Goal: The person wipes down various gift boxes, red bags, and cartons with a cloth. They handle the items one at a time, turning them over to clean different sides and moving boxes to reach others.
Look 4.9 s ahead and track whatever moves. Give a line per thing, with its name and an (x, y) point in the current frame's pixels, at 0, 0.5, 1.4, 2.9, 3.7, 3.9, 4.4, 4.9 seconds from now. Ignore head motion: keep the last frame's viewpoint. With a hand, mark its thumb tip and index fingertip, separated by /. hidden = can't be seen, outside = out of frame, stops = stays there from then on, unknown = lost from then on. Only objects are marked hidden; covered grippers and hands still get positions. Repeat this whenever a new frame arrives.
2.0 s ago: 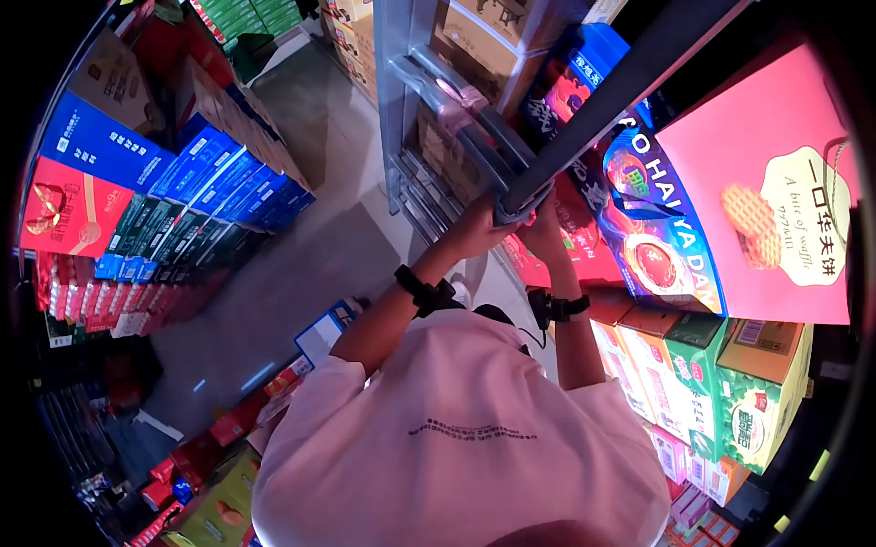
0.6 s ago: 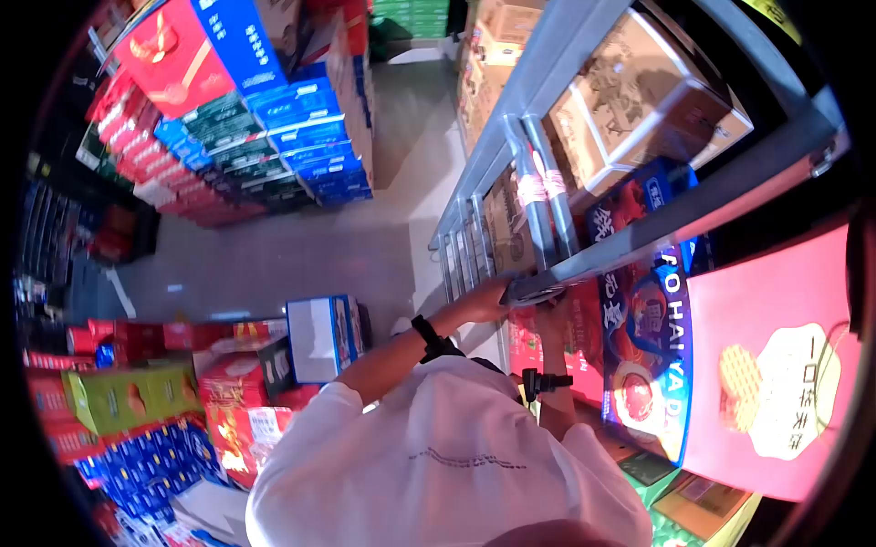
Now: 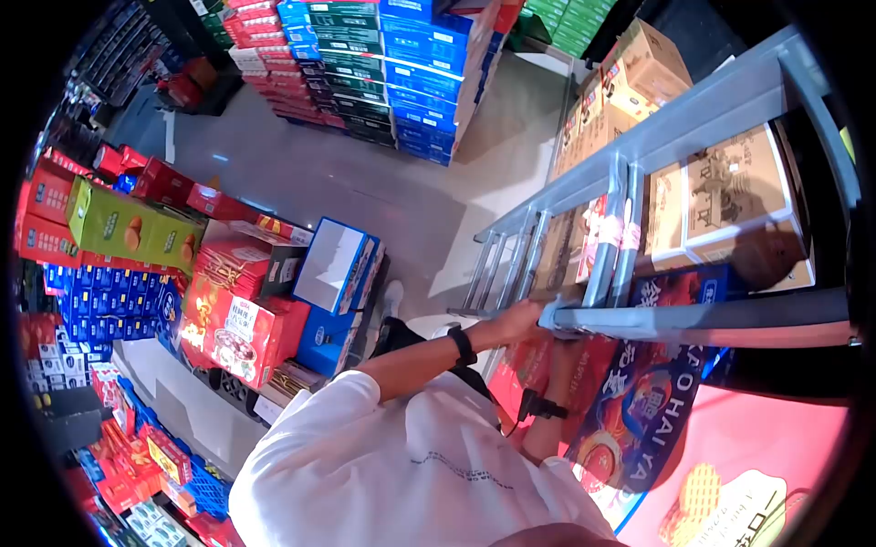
light blue cleaning cloth: (561, 319) (565, 317) (504, 147) outside outside outside outside outside
left hand: (546, 334)/(551, 316) (553, 335)/(565, 314) (493, 143)/(497, 140) (454, 0)/(450, 0) outside outside (415, 15)/outside outside
right hand: (552, 321)/(567, 306) (565, 321)/(571, 313) (514, 162)/(507, 163) outside outside outside (420, 1)/outside outside

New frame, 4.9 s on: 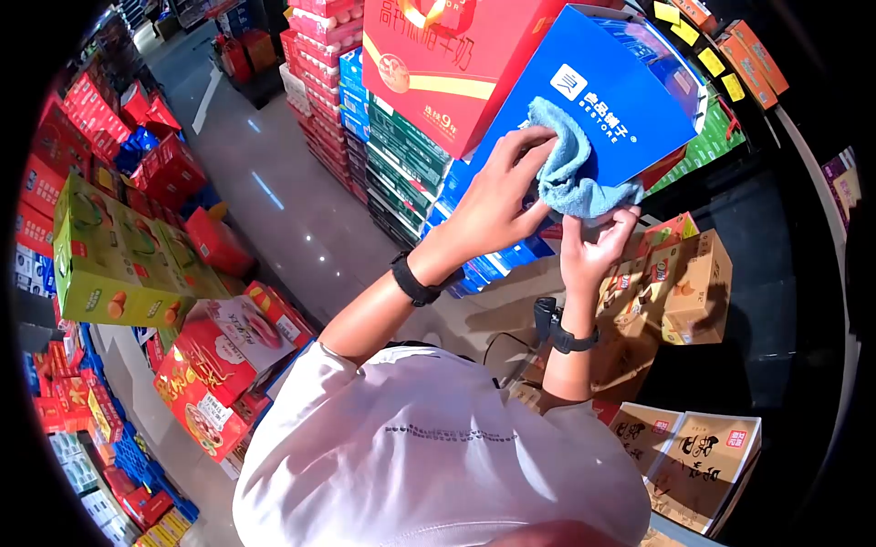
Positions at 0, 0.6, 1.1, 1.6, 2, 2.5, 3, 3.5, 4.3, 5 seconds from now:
light blue cleaning cloth: (571, 170) (529, 210) (674, 85) (679, 82) (658, 83) (615, 101) (505, 174) (573, 92) (539, 153) (470, 221)
blue Bestore gift box: (589, 116) (589, 116) (589, 116) (589, 116) (589, 116) (589, 116) (589, 116) (589, 116) (589, 116) (590, 139)
left hand: (547, 195)/(555, 141) (514, 203)/(508, 168) (670, 133)/(657, 74) (680, 109)/(652, 76) (638, 118)/(642, 98) (586, 155)/(589, 127) (492, 217)/(497, 195) (561, 133)/(557, 78) (524, 109)/(525, 98) (463, 203)/(458, 212)
right hand: (566, 204)/(594, 207) (559, 221)/(576, 228) (708, 108)/(697, 79) (696, 86)/(685, 50) (692, 80)/(677, 59) (630, 114)/(640, 61) (508, 218)/(509, 186) (583, 155)/(593, 133) (571, 210)/(631, 197) (508, 219)/(517, 215)

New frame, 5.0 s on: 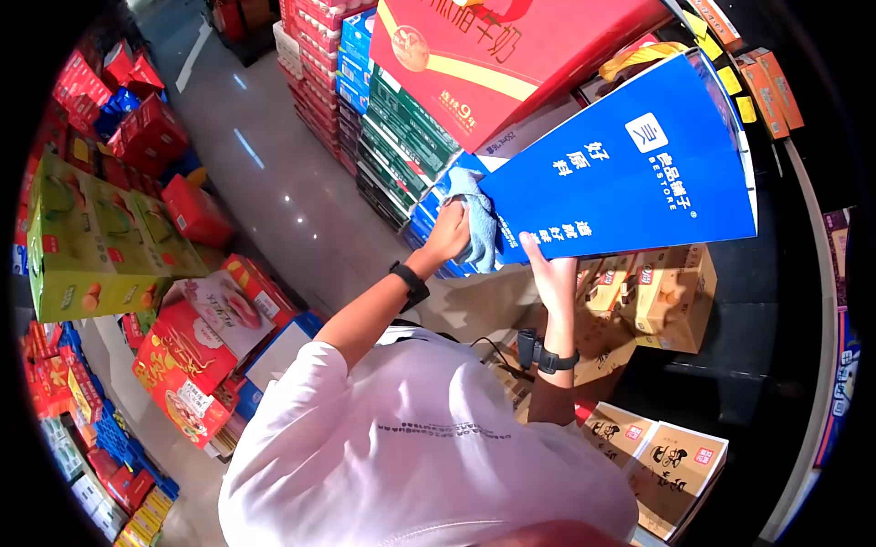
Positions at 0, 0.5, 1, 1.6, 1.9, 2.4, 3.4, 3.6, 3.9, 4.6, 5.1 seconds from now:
light blue cleaning cloth: (475, 220) (522, 180) (459, 208) (515, 181) (461, 209) (484, 262) (561, 273) (598, 261) (592, 247) (761, 160) (746, 117)
blue Bestore gift box: (630, 171) (634, 173) (621, 170) (624, 173) (618, 175) (617, 172) (598, 152) (630, 161) (627, 153) (690, 172) (700, 175)
left hand: (470, 201)/(462, 209) (520, 193)/(524, 168) (473, 229)/(477, 211) (528, 195)/(533, 151) (482, 224)/(479, 190) (493, 245)/(502, 246) (512, 263)/(513, 280) (535, 261)/(530, 252) (550, 213)/(526, 139) (616, 163)/(644, 89) (720, 180)/(727, 126)
right hand: (523, 232)/(532, 228) (511, 242)/(530, 226) (499, 249)/(518, 231) (503, 250)/(521, 235) (504, 249)/(520, 236) (500, 271)/(509, 258) (573, 276)/(593, 261) (578, 261)/(602, 241) (582, 247)/(602, 228) (750, 171)/(760, 140) (735, 129)/(726, 101)

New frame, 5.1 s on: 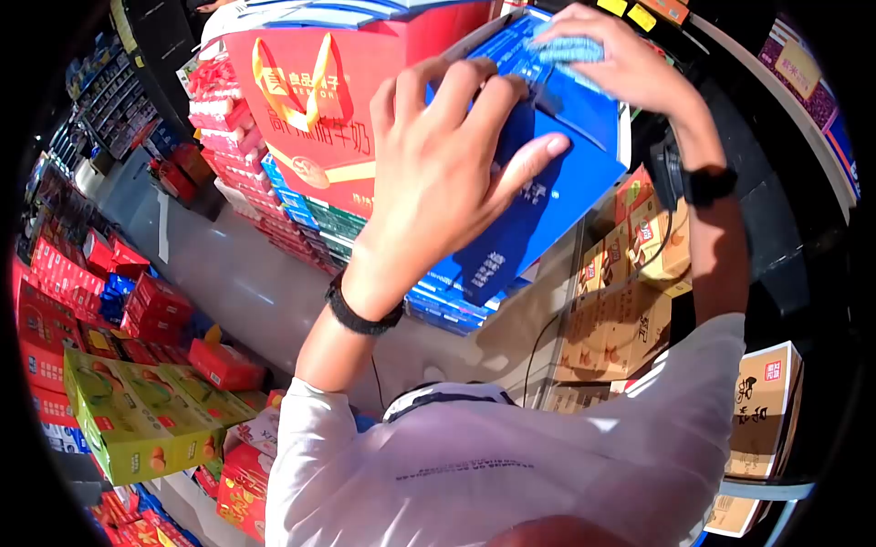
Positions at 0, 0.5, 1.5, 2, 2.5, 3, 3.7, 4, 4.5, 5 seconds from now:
light blue cleaning cloth: (568, 49) (585, 44) (567, 64) (574, 84) (657, 163) (588, 192) (543, 211) (641, 101) (519, 256) (542, 241)
blue Bestore gift box: (527, 161) (529, 165) (534, 169) (518, 169) (524, 176) (512, 174) (487, 161) (495, 164) (484, 168) (469, 163)
left hand: (546, 150)/(514, 94) (551, 148)/(518, 95) (559, 145)/(522, 92) (518, 172)/(502, 100) (519, 179)/(503, 100) (547, 228)/(507, 96) (552, 194)/(506, 89) (554, 192)/(502, 87) (541, 184)/(492, 78) (501, 280)/(460, 228)
right hand: (568, 71)/(537, 54) (596, 64)/(571, 40) (581, 79)/(538, 66) (612, 98)/(548, 79) (645, 172)/(645, 121) (536, 267)/(544, 221) (546, 203)/(560, 176) (629, 111)/(667, 78) (513, 266)/(531, 244) (528, 251)/(555, 220)

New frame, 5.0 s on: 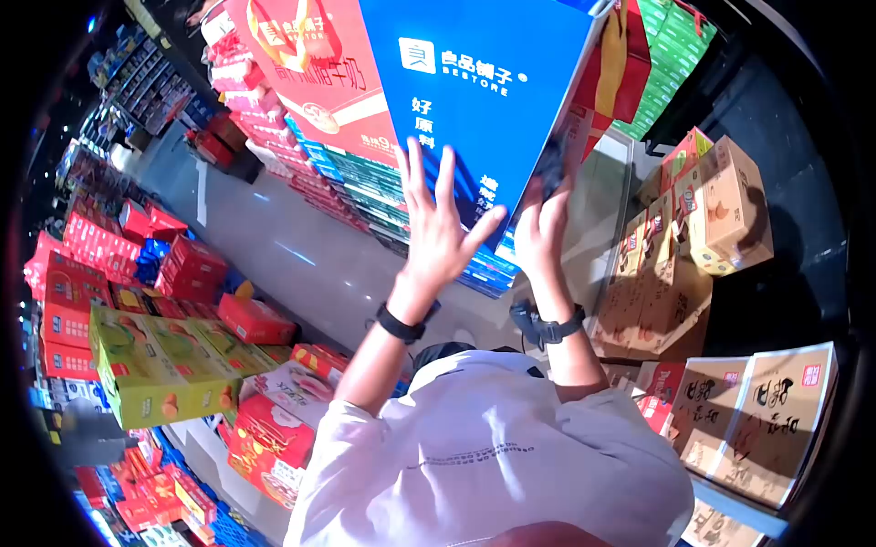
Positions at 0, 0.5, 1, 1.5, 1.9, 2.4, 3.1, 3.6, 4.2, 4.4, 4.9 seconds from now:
light blue cleaning cloth: (552, 167) (529, 207) (467, 244) (461, 260) (457, 296) (379, 396) (358, 433) (358, 395) (353, 445) (367, 410) (361, 452)
blue Bestore gift box: (472, 89) (476, 122) (512, 113) stops
left hand: (503, 210)/(445, 143) (477, 233)/(473, 208) (442, 237)/(437, 212) (450, 260)/(436, 239) (441, 291)/(438, 284) (374, 417)/(375, 414) (361, 443)/(353, 444) (365, 403)/(350, 399) (354, 450)/(347, 441) (372, 424)/(359, 410) (378, 472)/(370, 462)
right hand: (533, 176)/(569, 146) (519, 194)/(561, 163) (483, 244)/(534, 200) (491, 257)/(515, 276) (462, 286)/(484, 295) (374, 376)/(368, 374) (367, 416)/(360, 419) (369, 385)/(354, 384) (359, 442)/(355, 436) (379, 406)/(371, 398) (365, 454)/(361, 452)

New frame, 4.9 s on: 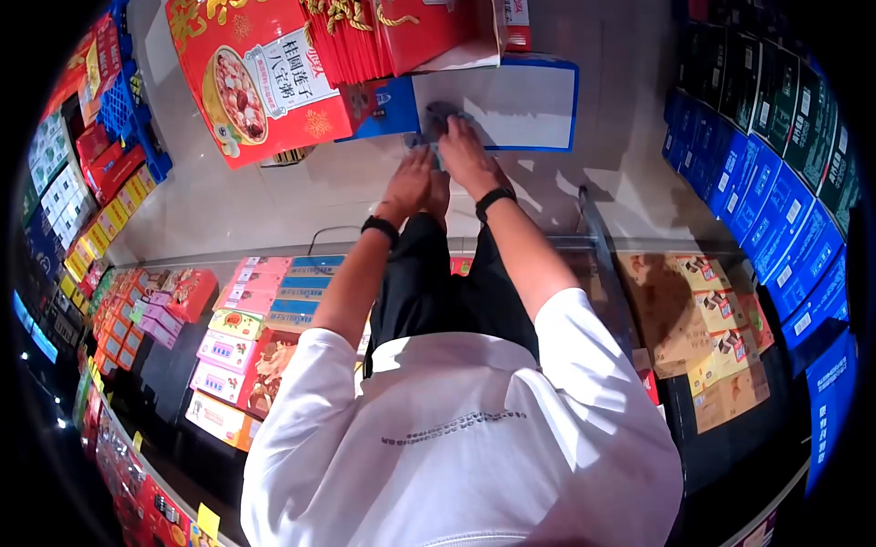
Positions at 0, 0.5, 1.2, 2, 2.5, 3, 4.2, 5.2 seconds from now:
light blue cleaning cloth: (437, 126) (554, 121) (278, 178) (245, 68) (259, 70) (206, 70) (278, 92) (276, 86)
left hand: (426, 172)/(427, 146) (548, 167)/(551, 144) (285, 191)/(290, 175) (253, 78)/(228, 63) (250, 63)/(231, 30) (207, 88)/(196, 55) (263, 140)/(250, 105) (318, 134)/(301, 89)
right hand: (446, 140)/(440, 128) (560, 134)/(568, 115) (272, 195)/(265, 190) (256, 114)/(239, 74) (260, 122)/(253, 86) (225, 75)/(192, 64) (306, 125)/(298, 94) (341, 131)/(314, 105)

